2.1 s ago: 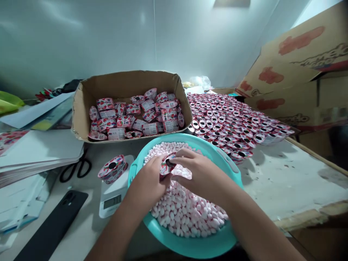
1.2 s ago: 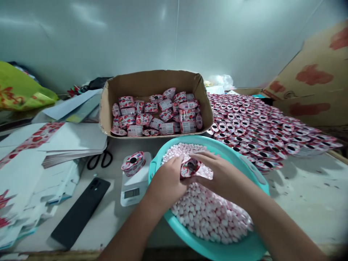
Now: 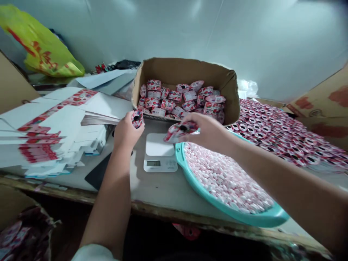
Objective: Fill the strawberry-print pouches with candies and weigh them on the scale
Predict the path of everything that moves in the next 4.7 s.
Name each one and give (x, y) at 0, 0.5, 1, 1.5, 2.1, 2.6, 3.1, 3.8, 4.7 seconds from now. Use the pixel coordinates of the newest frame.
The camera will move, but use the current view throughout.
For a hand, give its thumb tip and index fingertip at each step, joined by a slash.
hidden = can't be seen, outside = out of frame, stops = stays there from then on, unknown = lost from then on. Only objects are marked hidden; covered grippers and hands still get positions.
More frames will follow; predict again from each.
strawberry-print pouch: (181, 131) (159, 137) stops
strawberry-print pouch: (138, 119) (138, 121) (223, 140) (223, 150) (217, 147) (220, 149) (226, 154) (222, 149) (223, 149)
left hand: (141, 123)/(135, 113) (144, 124)/(136, 119) (229, 147)/(218, 137) (212, 155)/(215, 148) (216, 152)/(215, 144) (215, 153)/(215, 141) (218, 158)/(234, 148) (219, 155)/(226, 144) (219, 155)/(228, 142)
right hand: (179, 140)/(182, 127) (170, 140)/(169, 125) (234, 179)/(219, 174) unknown

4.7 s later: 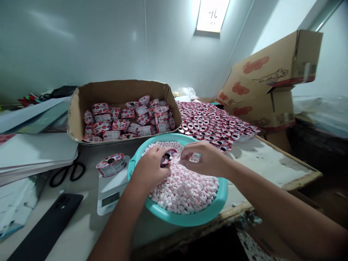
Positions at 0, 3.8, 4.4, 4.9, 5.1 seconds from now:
strawberry-print pouch: (111, 165) (258, 143) hidden hidden hidden
strawberry-print pouch: (168, 157) hidden (114, 165) stops
right hand: (182, 161)/(180, 162) (255, 138)/(248, 132) (152, 133)/(153, 129) (161, 103)/(165, 104) (169, 99)/(169, 103)

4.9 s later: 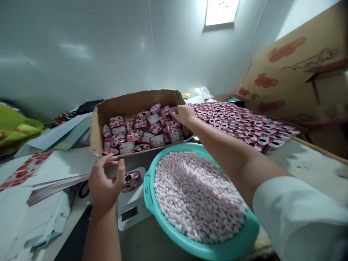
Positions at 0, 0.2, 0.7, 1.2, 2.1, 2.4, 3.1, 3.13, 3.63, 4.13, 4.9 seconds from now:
strawberry-print pouch: (173, 112) (175, 116) (171, 164) (176, 173) (174, 174) stops
left hand: (122, 164)/(111, 155) (134, 164)/(117, 151) (183, 170)/(172, 154) (180, 179)/(182, 166) (179, 181)/(182, 170) (181, 179)/(181, 176) (184, 178)/(179, 167) (184, 178)/(179, 167) (186, 180)/(182, 169) (185, 179)/(181, 165) (179, 178)/(181, 170)
right hand: (172, 113)/(177, 113) (180, 113)/(181, 116) (192, 184)/(189, 161) (214, 231)/(187, 186) (186, 182)/(184, 169) (184, 179)/(181, 171) (207, 226)/(201, 190) (206, 224)/(203, 192) (194, 175)/(197, 171) (187, 174)/(181, 170) unknown

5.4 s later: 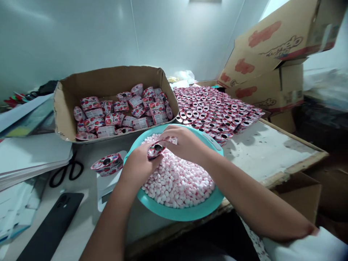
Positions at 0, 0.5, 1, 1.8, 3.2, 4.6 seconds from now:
strawberry-print pouch: (156, 151) (157, 149) (157, 150) (154, 146) (153, 152) (169, 136)
left hand: (164, 153)/(160, 146) (160, 155)/(160, 147) (162, 154)/(161, 144) (159, 153)/(154, 140) (110, 168)/(109, 159) (111, 168)/(108, 156)
right hand: (162, 142)/(157, 143) (168, 139)/(163, 142) (164, 145)/(158, 142) (168, 138)/(162, 134) (155, 154)/(152, 143) (169, 136)/(169, 130)

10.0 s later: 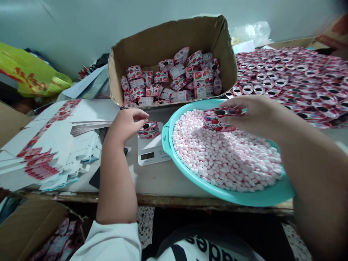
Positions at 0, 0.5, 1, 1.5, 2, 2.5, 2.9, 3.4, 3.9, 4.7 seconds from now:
left hand: (148, 121)/(149, 118) (150, 122)/(150, 119) (148, 122)/(150, 119) (144, 124)/(151, 121) (146, 125)/(152, 123) (169, 128)/(171, 127) (166, 127)/(166, 125) (161, 124)/(160, 122) (183, 140)/(180, 142) (179, 138)/(184, 141)

